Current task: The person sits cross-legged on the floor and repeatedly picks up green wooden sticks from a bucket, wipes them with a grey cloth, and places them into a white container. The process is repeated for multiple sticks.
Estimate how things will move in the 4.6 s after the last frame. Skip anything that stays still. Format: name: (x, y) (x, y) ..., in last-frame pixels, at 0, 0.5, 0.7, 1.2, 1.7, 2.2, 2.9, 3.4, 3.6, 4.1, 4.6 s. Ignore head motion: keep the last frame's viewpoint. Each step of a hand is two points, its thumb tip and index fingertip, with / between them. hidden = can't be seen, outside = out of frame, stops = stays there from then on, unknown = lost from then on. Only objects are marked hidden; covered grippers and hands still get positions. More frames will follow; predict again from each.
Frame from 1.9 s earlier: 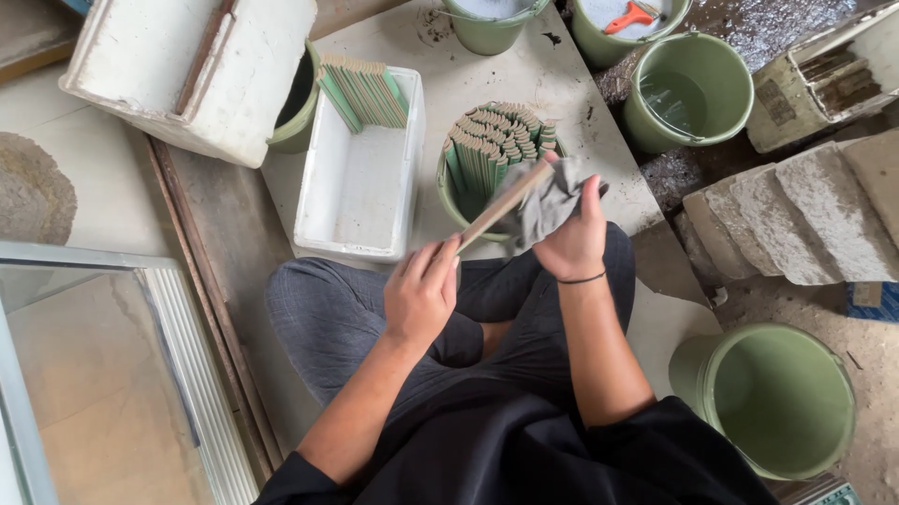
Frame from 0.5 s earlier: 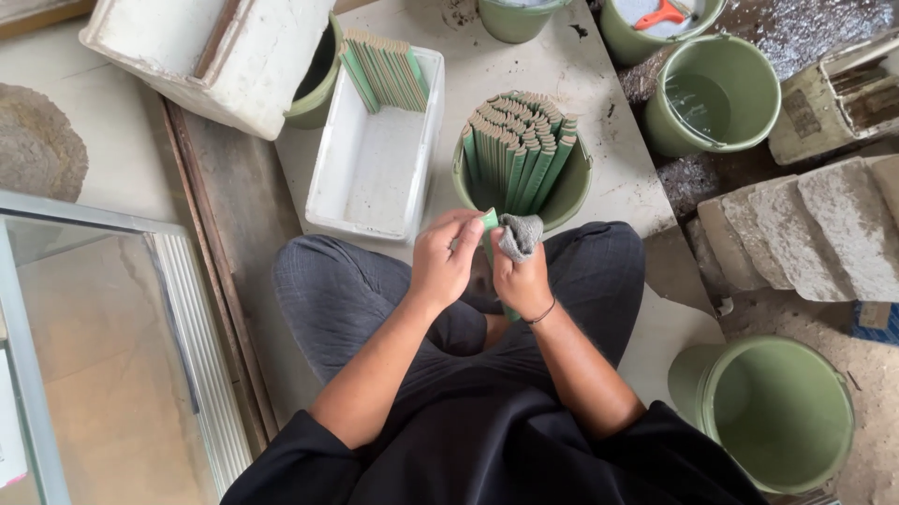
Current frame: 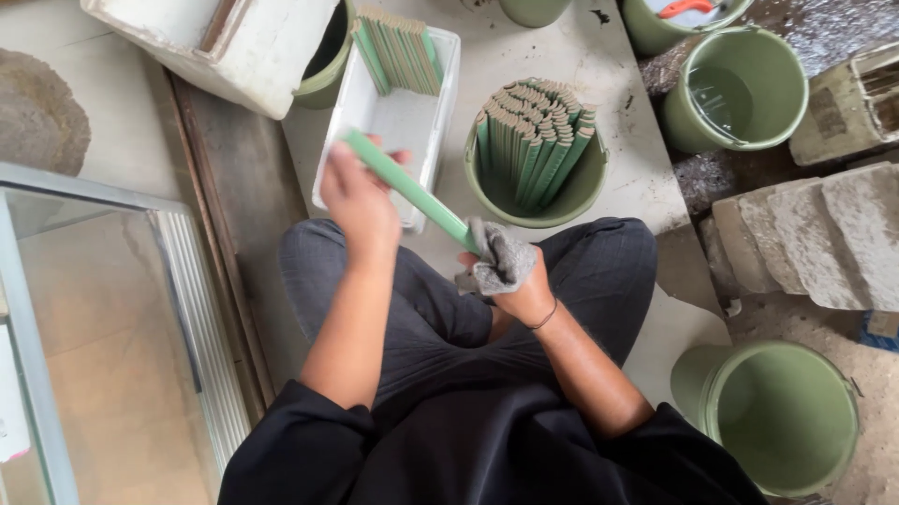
grey cloth: (499, 261) (618, 197) (633, 108) (541, 113) stops
green wooden stick: (414, 194) (362, 140) (374, 165) (376, 146) (375, 152) hidden hidden (381, 105) (381, 64) stops
left hand: (340, 150)/(363, 141) (371, 94)/(371, 91) (388, 129)/(377, 133) (367, 154)/(366, 111) (372, 160)/(375, 131) (375, 155)/(371, 135) (383, 144)/(381, 128) (380, 85)/(374, 80) (381, 60)/(361, 53) (381, 49)/outside (359, 44)/(362, 36)
right hand: (466, 259)/(484, 246) (601, 175)/(606, 161) (621, 105)/(652, 68) (530, 132)/(534, 97) (531, 132)/(535, 98) (531, 141)/(538, 105) (529, 138)/(539, 105) (532, 133)/(536, 96) stops

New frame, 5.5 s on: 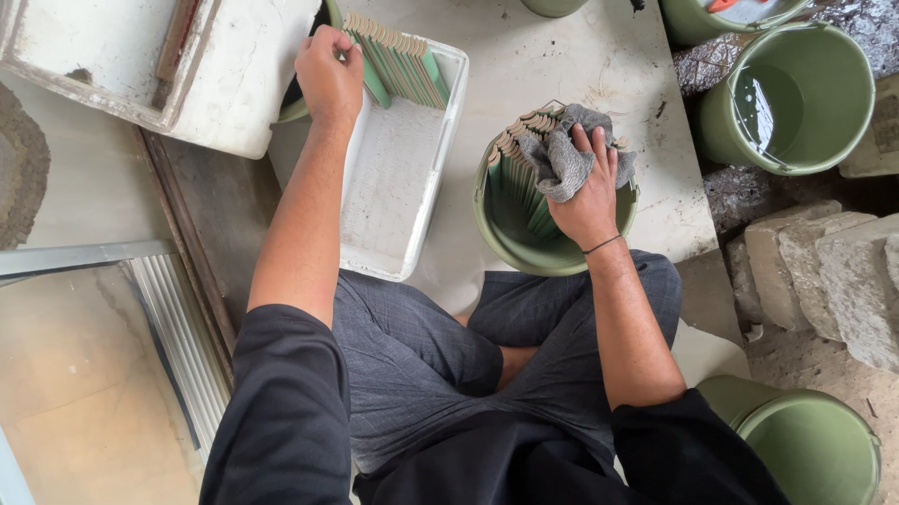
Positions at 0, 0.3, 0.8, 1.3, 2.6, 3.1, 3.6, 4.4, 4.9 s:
grey cloth: (567, 154) (566, 153) (568, 155) (570, 156) (578, 228) (589, 237) (552, 196) (552, 219) (563, 241)
left hand: (350, 50)/(348, 50) (360, 63)/(339, 18) (329, 63)/(357, 58) (344, 61)/(358, 59) (651, 446)/(639, 441) (540, 405)/(549, 389) outside (576, 326)/(579, 308) (547, 254)/(545, 226)
right hand: (547, 175)/(555, 134) (545, 176)/(554, 135) (546, 179)/(555, 138) (545, 180)/(556, 137) (623, 239)/(611, 211) (618, 228)/(612, 219) (549, 219)/(557, 214) (572, 231)/(571, 218) (595, 258)/(572, 222)

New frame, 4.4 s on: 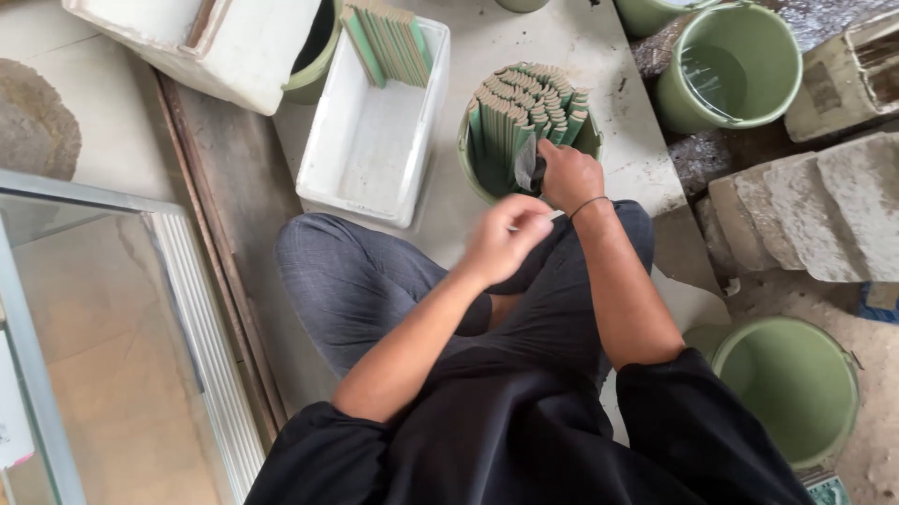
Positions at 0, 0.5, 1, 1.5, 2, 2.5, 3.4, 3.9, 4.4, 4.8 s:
grey cloth: (528, 164) (536, 168) (564, 193) (516, 164) (519, 154) (580, 146) (532, 174) (509, 201) (530, 196) (550, 163)
green wooden stick: hidden hidden (493, 186) (520, 202) (512, 204) (502, 182) (550, 137) (445, 136) (428, 155) (540, 193)
left hand: (547, 218)/(549, 206) (525, 192)/(522, 171) (500, 196)/(494, 168) (514, 217)/(516, 188) (502, 223)/(505, 217) (490, 212)/(495, 213) (493, 186)/(487, 205) (443, 117)/(477, 125) (394, 127)/(424, 112) (537, 222)/(533, 217)
right hand: (546, 173)/(545, 162) (564, 178)/(542, 151) (627, 161)/(584, 155) (529, 159)/(574, 127) (540, 147)/(548, 119) (639, 128)/(595, 108) (535, 157)/(520, 165) (498, 203)/(492, 204) (575, 174)/(545, 149) (581, 139)/(553, 133)

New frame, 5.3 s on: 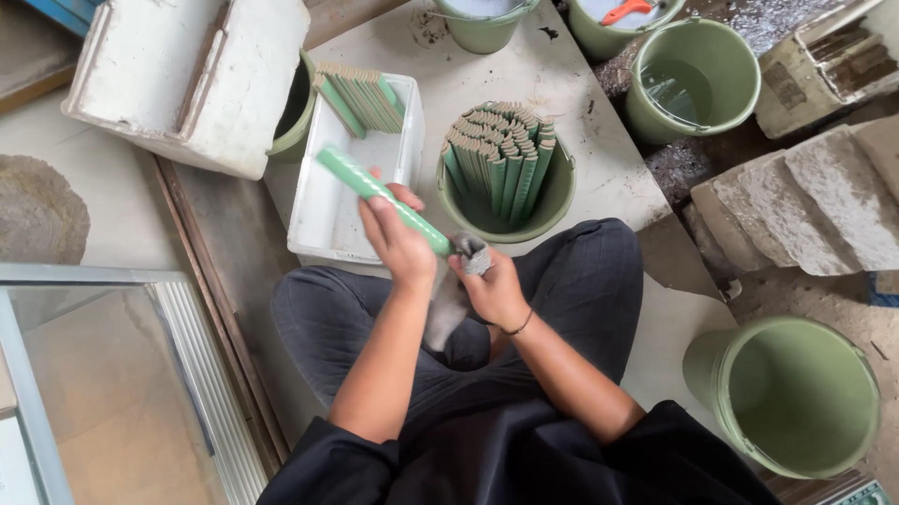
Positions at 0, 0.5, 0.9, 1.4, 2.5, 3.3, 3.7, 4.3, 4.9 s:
grey cloth: (461, 278) (528, 235) (514, 231) (505, 228) (515, 231) (553, 245) (552, 243) (504, 173) (503, 168)
green wooden stick: (385, 201) (338, 108) (347, 105) hidden hidden hidden hidden hidden hidden
green wooden stick: hidden hidden hidden hidden hidden hidden (472, 197) (518, 217) (499, 216)
left hand: (370, 200)/(377, 172) (340, 118)/(338, 115) (356, 112)/(353, 110) (406, 112)/(393, 108) (438, 142)/(431, 133) (474, 167)/(477, 151) (473, 200)/(476, 191) (512, 292)/(508, 284) (485, 265)/(482, 261)
right hand: (443, 252)/(450, 259) (532, 214)/(528, 205) (517, 214)/(514, 207) (507, 212)/(504, 205) (512, 213)/(510, 205) (554, 224)/(551, 213) (556, 221)/(552, 209) (528, 164)/(530, 146) (505, 149)/(493, 149)

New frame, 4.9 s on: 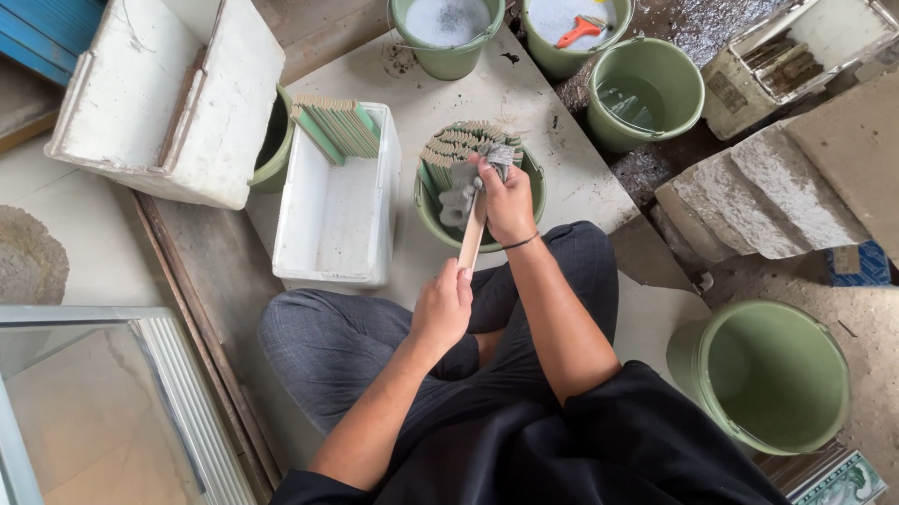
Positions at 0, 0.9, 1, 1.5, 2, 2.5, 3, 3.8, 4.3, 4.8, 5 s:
grey cloth: (475, 180) (459, 182) (464, 197) (465, 223) (455, 253) (543, 184) (490, 206) (478, 235) (463, 285) (491, 267) (485, 269)
green wooden stick: (475, 224) (472, 227) (471, 225) (482, 209) (410, 212) (475, 243) (489, 240) (494, 251) (395, 232) (331, 149) (330, 142)
left hand: (467, 272)/(464, 270) (466, 264)/(462, 257) (462, 264)/(457, 257) (488, 259)/(475, 261) (367, 173)/(393, 176) (436, 277)/(439, 237) (467, 271)/(482, 286) (432, 255)/(434, 236) (334, 195)/(360, 198) (326, 133)/(318, 134) (329, 132)/(322, 129)
right hand: (474, 161)/(463, 162) (480, 158)/(479, 142) (481, 151)/(473, 154) (484, 170)/(468, 177) (440, 254)/(441, 260) (538, 168)/(523, 176) (525, 180)/(504, 161) (499, 198)/(478, 193) (443, 272)/(432, 233) (482, 248)/(477, 235) (477, 247)/(472, 237)

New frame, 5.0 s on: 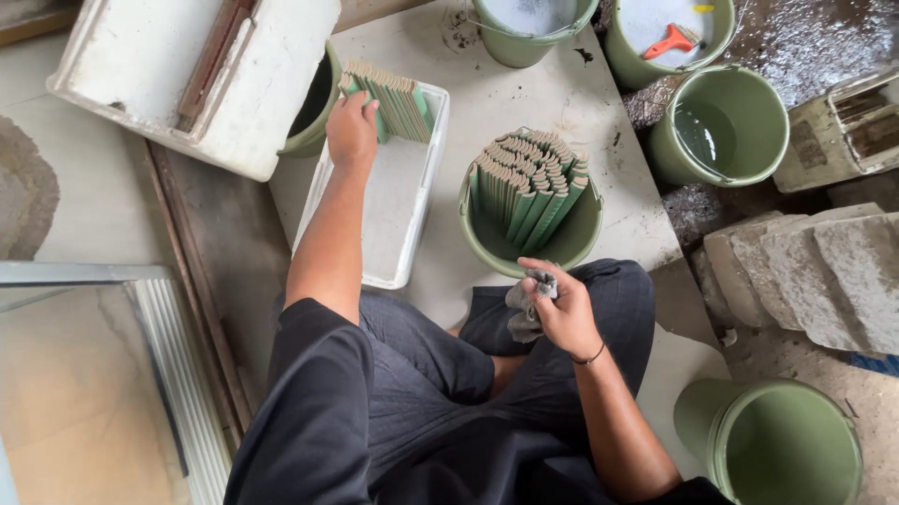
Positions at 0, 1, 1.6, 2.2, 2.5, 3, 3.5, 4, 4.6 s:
grey cloth: (530, 304) (528, 304) (548, 304) (552, 260) (536, 231) (563, 217) (582, 207) (544, 239) (502, 307)
green wooden stick: hidden hidden (487, 211) (530, 253) (551, 260) (538, 274) (515, 260) (530, 277) (488, 264)
left hand: (372, 100)/(364, 94) (453, 161)/(445, 150) (495, 203)/(491, 203) (542, 297)/(543, 287) (542, 338)/(538, 326) (517, 323)/(508, 323) (492, 309)/(505, 315) (516, 314)/(522, 323) (487, 233)/(499, 248)
right hand: (526, 280)/(520, 263) (519, 283)/(515, 264) (587, 275)/(555, 256) (582, 245)/(547, 225) (557, 217)/(572, 189) (567, 190)/(581, 167) (647, 197)/(592, 177) (576, 198)/(539, 202) (488, 289)/(486, 295)

